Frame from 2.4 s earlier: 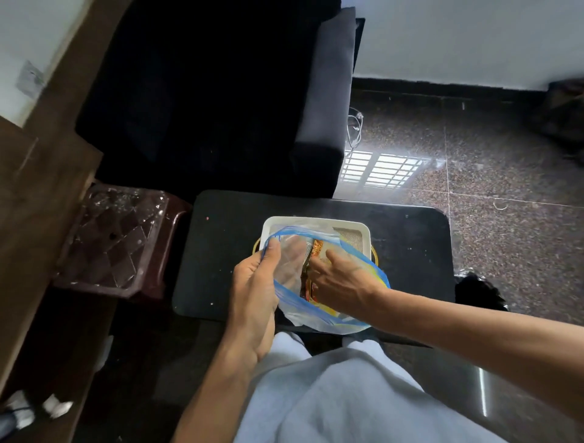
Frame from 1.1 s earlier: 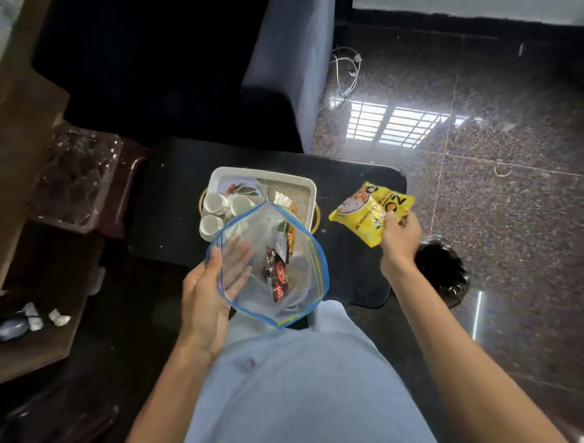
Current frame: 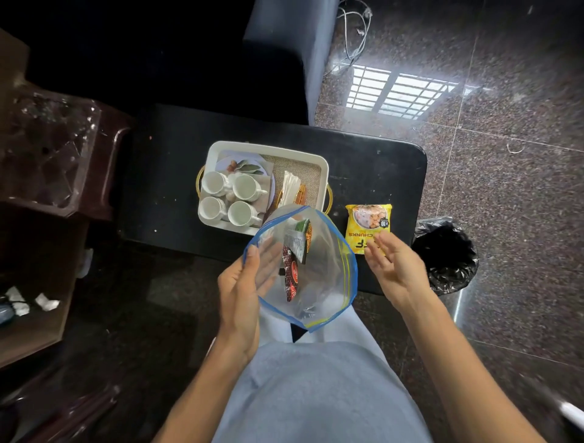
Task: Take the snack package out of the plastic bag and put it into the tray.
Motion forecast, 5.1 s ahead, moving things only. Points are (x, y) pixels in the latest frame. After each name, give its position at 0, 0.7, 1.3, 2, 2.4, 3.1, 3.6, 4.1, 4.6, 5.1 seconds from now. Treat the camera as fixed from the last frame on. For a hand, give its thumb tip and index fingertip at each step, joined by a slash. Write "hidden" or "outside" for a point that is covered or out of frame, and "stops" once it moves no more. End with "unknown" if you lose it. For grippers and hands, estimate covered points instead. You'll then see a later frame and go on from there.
clear zip bag with blue seal: (303, 268) (315, 289) (296, 269) (310, 250) (318, 250) (317, 257) (318, 271) (305, 270) (314, 260) (334, 260)
green snack packet: (300, 239) (304, 248) (308, 257) (375, 187) (368, 201) (363, 202) stops
maroon Mixture snack packet: (290, 273) (292, 296) (281, 271) (306, 251) (317, 247) (316, 257) (310, 283) (300, 295) (419, 186) (415, 180)
left hand: (255, 247)/(275, 240) (268, 256)/(291, 249) (250, 245)/(271, 235) (257, 238)/(283, 227) (269, 237)/(287, 226) (277, 238)/(297, 229) (263, 252)/(290, 243) (257, 252)/(286, 245) (260, 250)/(281, 241) (285, 243)/(304, 235)
right hand: (377, 235)/(376, 229) (308, 249)/(307, 247) (331, 267)/(319, 250) (382, 189)/(382, 197) (367, 209)/(367, 210) (342, 250)/(325, 246) (307, 264)/(305, 255) (300, 271)/(302, 268) (447, 191)/(430, 175) (417, 184)/(426, 190)

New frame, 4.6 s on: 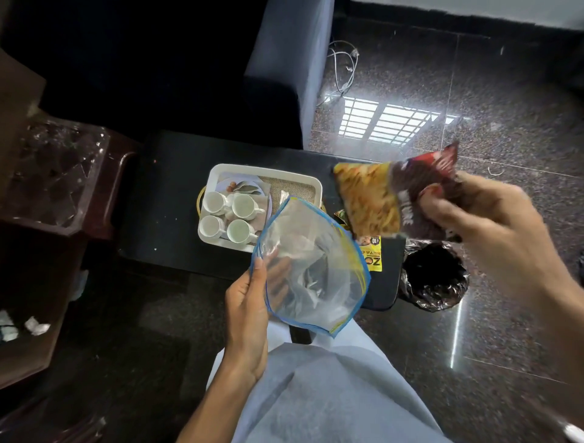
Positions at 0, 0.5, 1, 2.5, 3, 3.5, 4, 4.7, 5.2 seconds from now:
clear zip bag with blue seal: (310, 267) (336, 256) (341, 254) (238, 300) (225, 265) (342, 271) (449, 284) (455, 275) (433, 264)
maroon Mixture snack packet: (398, 196) (401, 198) (385, 214) (385, 219) stops
left hand: (260, 257)/(280, 249) (284, 251)/(301, 244) (288, 252)/(299, 244) (211, 263)/(247, 260) (221, 264)/(266, 253) (329, 262)/(326, 252) (431, 279)/(424, 274) (429, 274)/(431, 272) (410, 284)/(414, 283)
right hand: (421, 199)/(406, 187) (404, 201)/(412, 207) (389, 218)/(387, 222) (259, 281)/(252, 259) (262, 274)/(265, 264) (325, 288)/(362, 269) (430, 295)/(444, 276) (447, 272)/(467, 291) (435, 272)/(446, 286)

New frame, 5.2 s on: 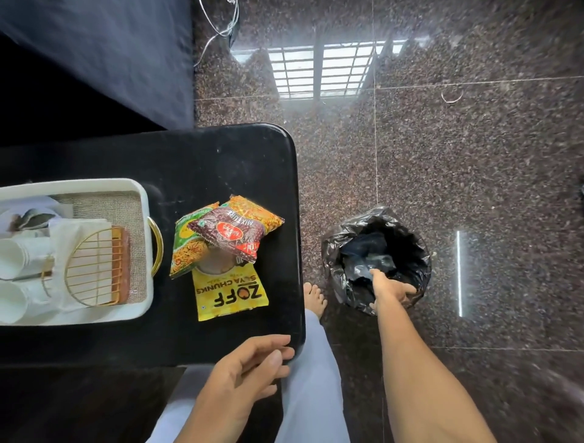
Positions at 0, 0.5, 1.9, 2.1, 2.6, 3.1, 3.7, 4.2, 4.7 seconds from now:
clear zip bag with blue seal: (367, 259) (373, 272) hidden hidden hidden hidden hidden hidden hidden
green snack packet: (190, 240) (190, 240) (190, 240) (190, 240) (190, 240) (190, 240) (190, 240) (200, 236) (177, 212)
maroon Mixture snack packet: (237, 227) (237, 227) outside outside outside outside stops
left hand: (276, 352)/(289, 342) (197, 346)/(213, 339) outside outside outside outside (13, 213)/(20, 177) (181, 236)/(201, 202) (163, 218)/(177, 170)
right hand: (373, 271)/(396, 284) (295, 260)/(305, 256) outside outside outside outside (81, 233)/(118, 202) (178, 247)/(225, 230) (166, 224)/(180, 184)

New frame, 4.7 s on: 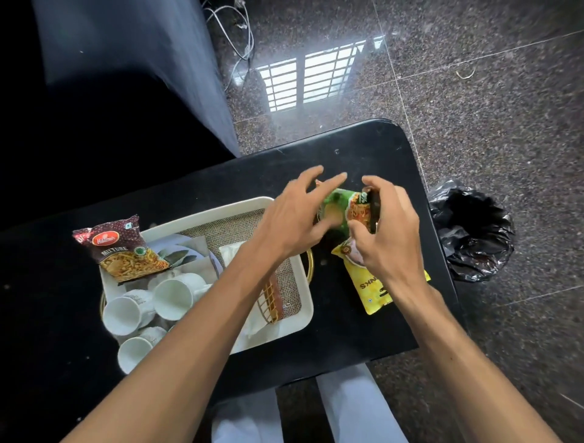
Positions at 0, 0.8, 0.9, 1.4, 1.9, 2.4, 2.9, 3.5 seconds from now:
yellow Zoff soya chunks packet: (374, 276) (374, 276) (374, 276) (374, 276) (365, 264) (382, 262) (350, 220) (227, 195)
green snack packet: (349, 210) (177, 216) (179, 221) (166, 225) stops
left hand: (336, 219)/(342, 171) (158, 228)/(153, 217) (161, 234)/(157, 222) (157, 240)/(164, 238) (327, 256)/(325, 212) (367, 264)/(373, 219) (337, 223)/(344, 206) (217, 212)/(216, 204)
right hand: (353, 221)/(365, 179) (173, 220)/(179, 203) (172, 225)/(181, 208) (185, 210)/(203, 197) (348, 252)/(365, 225) (387, 265)/(400, 242) (354, 216)/(349, 183) (251, 199)/(261, 181)

